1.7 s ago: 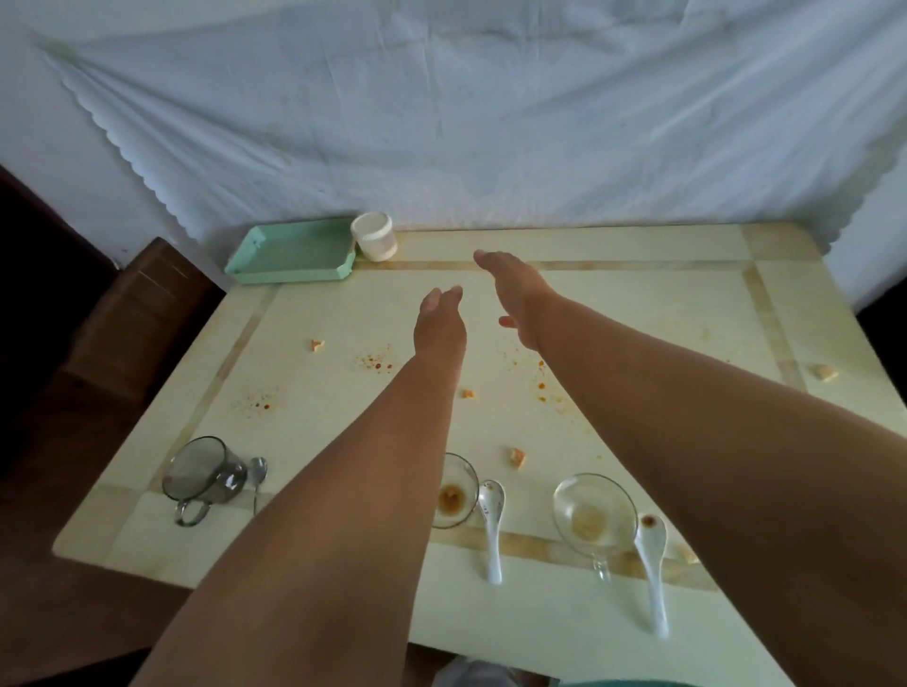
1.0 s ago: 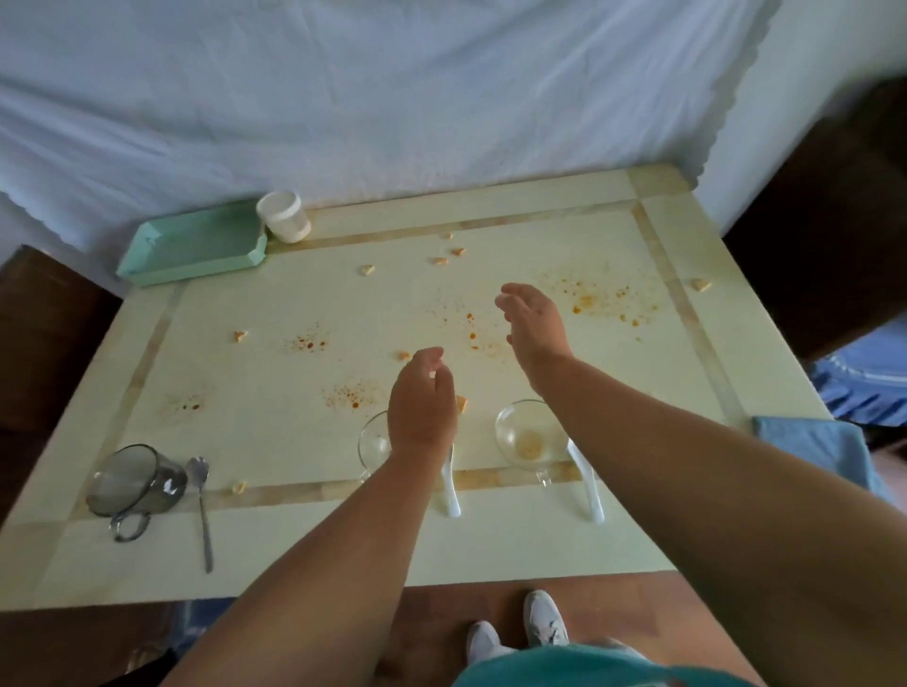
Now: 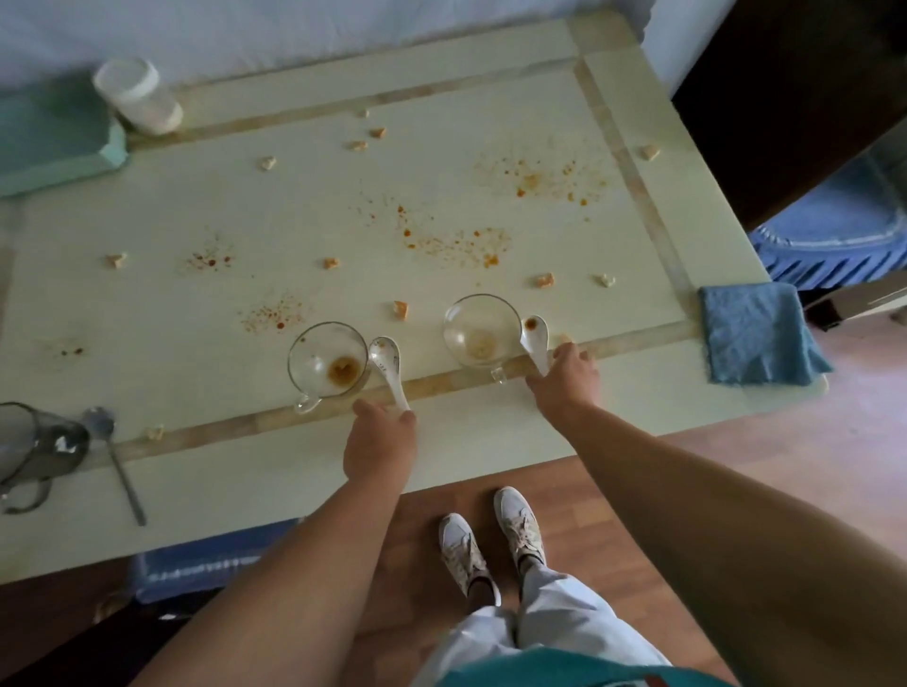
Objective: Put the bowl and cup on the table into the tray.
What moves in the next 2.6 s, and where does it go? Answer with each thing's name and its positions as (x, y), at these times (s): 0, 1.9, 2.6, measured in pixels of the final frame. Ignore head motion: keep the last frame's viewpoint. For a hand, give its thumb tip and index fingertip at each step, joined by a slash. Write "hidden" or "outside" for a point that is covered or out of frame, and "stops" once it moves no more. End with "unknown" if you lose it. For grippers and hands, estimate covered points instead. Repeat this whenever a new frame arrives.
white ceramic spoon: (391, 370) (328, 386) (330, 383)
white ceramic spoon: (537, 347) (485, 353) (489, 349)
left hand: (405, 411)/(380, 415) (317, 411)/(340, 415) (307, 395)/(328, 408)
right hand: (532, 370)/(556, 357) (518, 350)/(517, 369) (501, 352)/(493, 366)

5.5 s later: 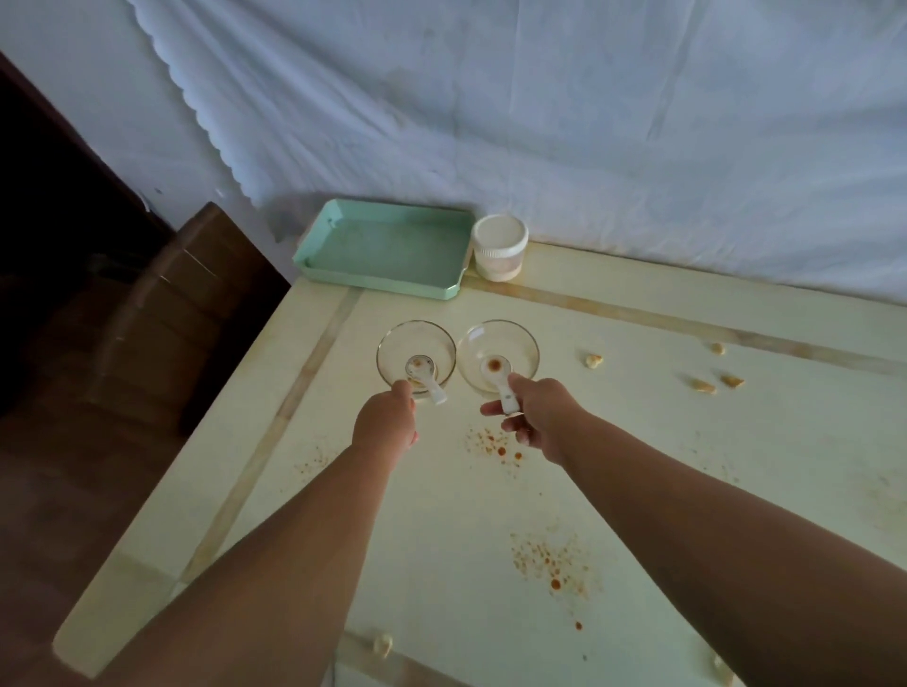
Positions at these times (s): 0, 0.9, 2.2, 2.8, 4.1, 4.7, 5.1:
clear glass cup: (417, 357) (328, 234) stops
wide clear glass cup: (499, 357) (393, 239) (381, 241) stops
white ceramic spoon: (425, 377) (338, 255) (334, 246) stops
white ceramic spoon: (502, 381) (396, 259) (382, 254) stops
metal spoon: (332, 613) (332, 613) (332, 613) (332, 613) (332, 613) (337, 604) (363, 591)
left hand: (403, 389)/(417, 406) (303, 263)/(303, 262) (295, 252)/(293, 251) (345, 319)/(343, 293) outside (328, 677)/(316, 668) (349, 653)/(339, 659)
right hand: (514, 378)/(501, 400) (397, 257)/(389, 263) (393, 255)/(390, 259) (394, 276)/(406, 293) (401, 637)/(406, 630) (352, 647)/(358, 656) (357, 647)/(361, 660)

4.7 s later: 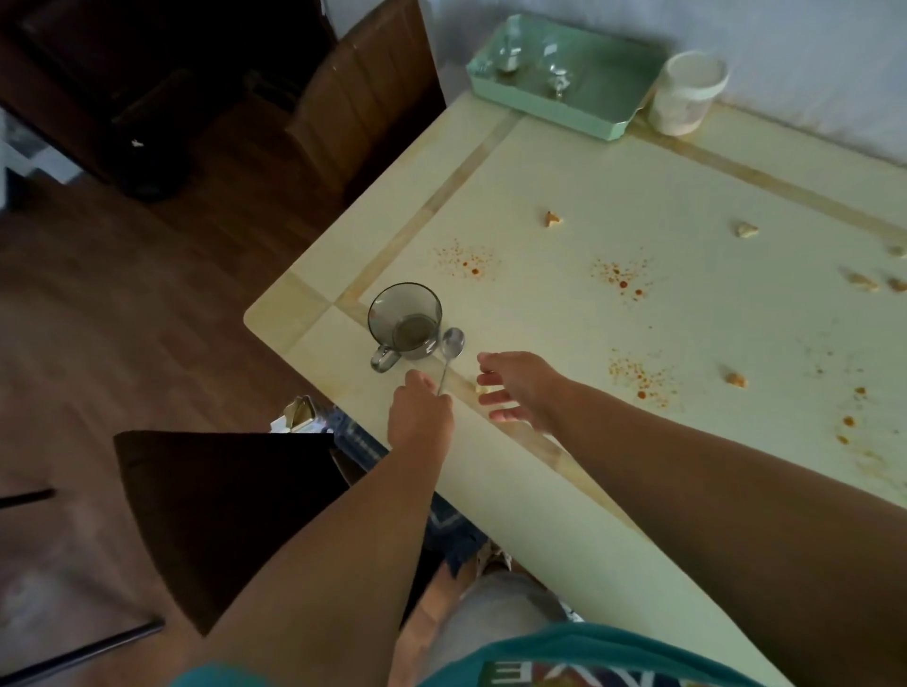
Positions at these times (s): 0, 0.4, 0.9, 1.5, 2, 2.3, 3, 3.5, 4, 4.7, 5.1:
smoky gray glass mug: (405, 322) (405, 322) (405, 322) (405, 322) (409, 320) (436, 322) (616, 328) (661, 247) (617, 151) (623, 56) (624, 70)
metal spoon: (446, 361) (467, 361) (473, 324) (430, 332) (424, 342) (452, 352) (625, 355) (669, 274) (627, 171) (633, 72) (632, 87)
left hand: (440, 392)/(431, 385) (457, 384)/(446, 389) (493, 358)/(496, 364) (378, 340)/(362, 344) (387, 357)/(390, 348) (399, 364)/(405, 338) (596, 355)/(581, 360) (606, 274)/(613, 268) (568, 180)/(574, 170) (592, 69)/(591, 92) (589, 94)/(593, 85)
right hand: (479, 357)/(477, 372) (478, 365)/(475, 378) (496, 397)/(486, 399) (451, 354)/(436, 370) (437, 346)/(428, 359) (467, 331)/(473, 336) (673, 336)/(654, 332) (722, 246)/(704, 248) (663, 137)/(656, 139) (654, 34)/(655, 37) (656, 39)/(650, 59)

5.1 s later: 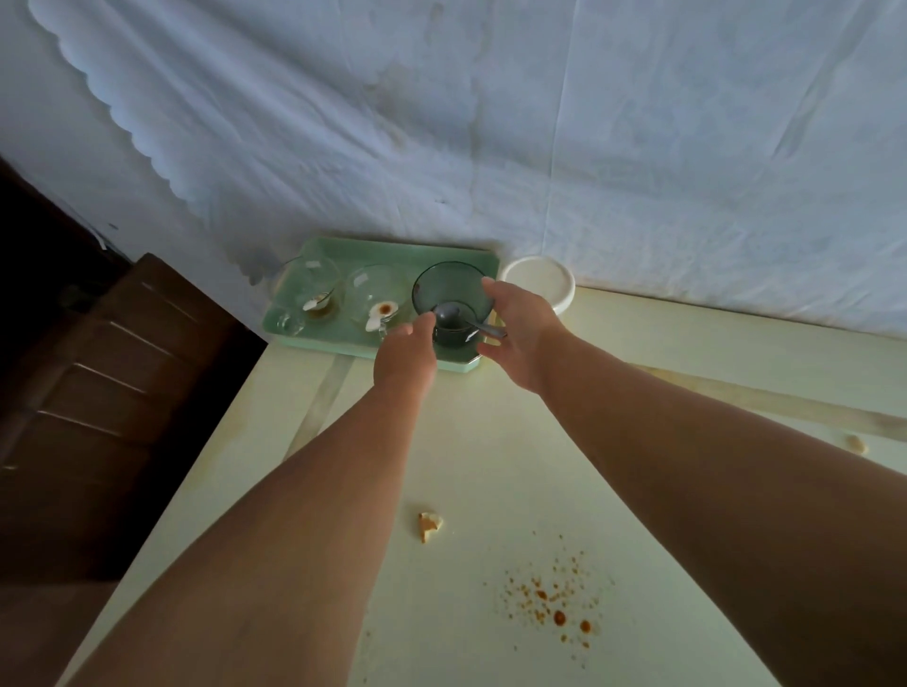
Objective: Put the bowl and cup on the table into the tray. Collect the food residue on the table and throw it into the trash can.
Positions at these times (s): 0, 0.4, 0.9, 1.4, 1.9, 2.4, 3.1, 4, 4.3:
bread scrap: (429, 525) (429, 525) (429, 525) (442, 570) (456, 618) outside outside outside outside
left hand: (420, 340)/(422, 320) (428, 322)/(412, 338) (408, 464)/(417, 447) (424, 563)/(440, 524) (450, 641)/(445, 615) outside outside outside outside
right hand: (475, 285)/(477, 294) (473, 292)/(474, 304) (508, 390)/(505, 390) (522, 581)/(503, 573) (540, 665)/(513, 677) outside outside outside outside

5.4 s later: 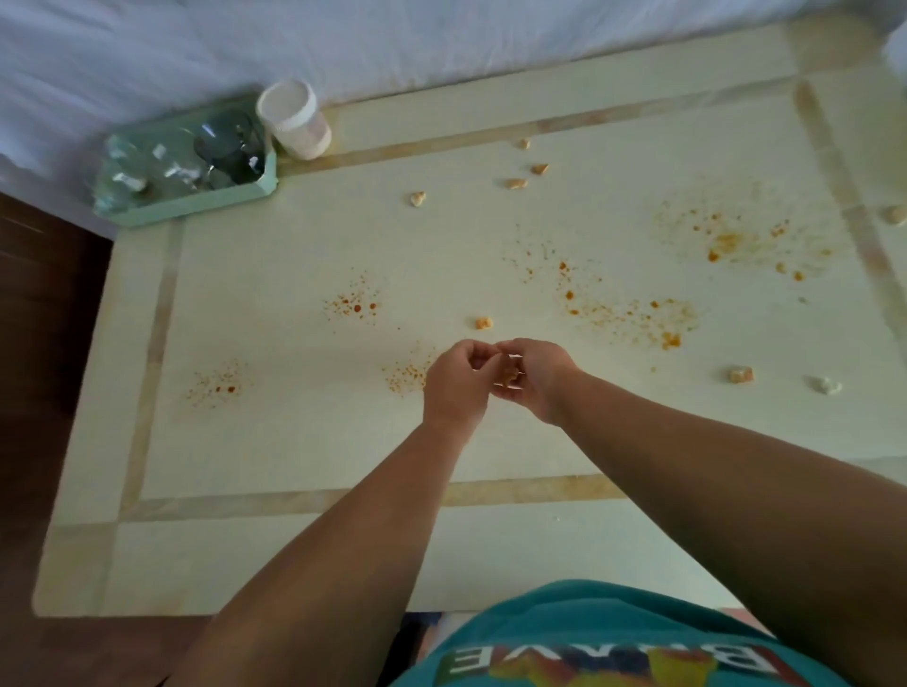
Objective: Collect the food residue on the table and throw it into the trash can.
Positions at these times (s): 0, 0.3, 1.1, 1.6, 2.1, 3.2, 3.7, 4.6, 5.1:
bread scrap: (509, 373) (515, 366) (516, 348) (504, 328) (477, 290) (460, 254) (486, 295) hidden hidden
bread scrap: (471, 381) (513, 354) (519, 342) hidden hidden hidden hidden hidden hidden
bread scrap: (483, 323) (483, 323) (487, 325) (491, 310) (479, 279) (466, 248) (488, 283) hidden hidden
bread scrap: (418, 198) (418, 198) (418, 198) (418, 198) (418, 198) hidden (472, 277) hidden hidden
left hand: (500, 355)/(498, 358) (477, 337)/(480, 341) (474, 317)/(481, 316) (498, 306)/(492, 301) (447, 266)/(453, 267) (410, 218)/(423, 217) (474, 269)/(471, 260) (559, 349)/(565, 338) (572, 398)/(567, 383)
right hand: (501, 356)/(488, 358) (510, 343)/(500, 346) (513, 325)/(505, 329) (500, 303)/(489, 307) (477, 269)/(468, 273) (470, 234)/(458, 238) (495, 267)/(479, 274) (624, 328)/(612, 335) (654, 358)/(643, 365)

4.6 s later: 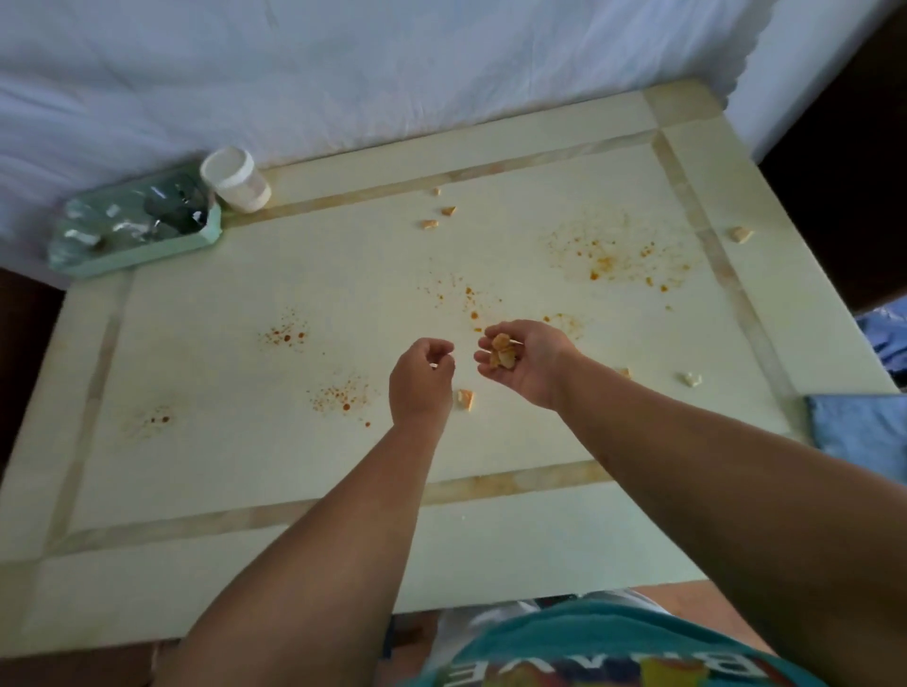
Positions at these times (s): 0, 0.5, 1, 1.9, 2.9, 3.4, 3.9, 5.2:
bread scrap: (465, 399) (465, 399) (470, 399) (538, 357) hidden hidden hidden hidden
bread scrap: (624, 371) (624, 371) (624, 371) (624, 371) (624, 371) (629, 387) (688, 386) hidden
bread scrap: hidden hidden hidden hidden (649, 445) (649, 445) (649, 445) (715, 408)
left hand: (444, 356)/(450, 346) (464, 401)/(462, 388) (460, 403)/(463, 390) (538, 354)/(541, 363) (612, 375)/(609, 359) (626, 386)/(631, 378) (651, 381)/(643, 383) (668, 420)/(658, 409)
right hand: (496, 333)/(485, 340) (524, 358)/(516, 365) (518, 354)/(509, 363) (539, 346)/(528, 359) (674, 360)/(657, 356) (706, 377)/(681, 376) (690, 368)/(676, 383) (714, 399)/(710, 404)

